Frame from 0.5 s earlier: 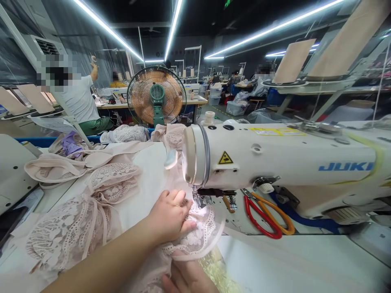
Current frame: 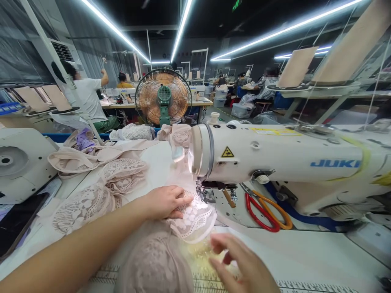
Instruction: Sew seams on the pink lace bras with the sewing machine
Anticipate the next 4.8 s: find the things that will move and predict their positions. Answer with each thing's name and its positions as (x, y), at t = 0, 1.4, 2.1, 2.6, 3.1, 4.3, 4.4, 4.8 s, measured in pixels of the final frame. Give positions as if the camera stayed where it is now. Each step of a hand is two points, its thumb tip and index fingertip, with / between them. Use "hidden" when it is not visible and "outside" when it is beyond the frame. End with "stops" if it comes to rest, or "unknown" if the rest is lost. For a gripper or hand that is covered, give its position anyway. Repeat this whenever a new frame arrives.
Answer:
pink lace bra: (176, 230) (169, 222) (169, 209) (169, 215) (173, 216) (181, 215) (182, 214) (181, 207)
left hand: (183, 219)/(191, 200) (192, 214)/(197, 215) (186, 196)/(194, 197) (187, 208)/(185, 208) (185, 194)/(182, 198) (183, 207)/(190, 198) (183, 204)/(190, 196) (180, 193)/(189, 188)
right hand: (211, 256)/(204, 241) (209, 225)/(202, 216) (205, 222)/(201, 203) (211, 231)/(203, 212) (189, 254)/(183, 250) (209, 227)/(201, 219) (209, 224)/(201, 216) (208, 215)/(202, 211)

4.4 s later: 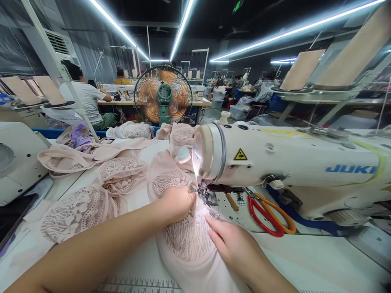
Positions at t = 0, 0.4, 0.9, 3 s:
pink lace bra: (183, 218) (182, 210) (185, 209) (186, 196)
left hand: (185, 207)/(191, 199) (181, 195)/(190, 190) (183, 240)/(185, 208) (204, 273)/(212, 252)
right hand: (213, 229)/(204, 220) (211, 219)/(204, 215) (222, 242)/(208, 231) (231, 263)/(225, 267)

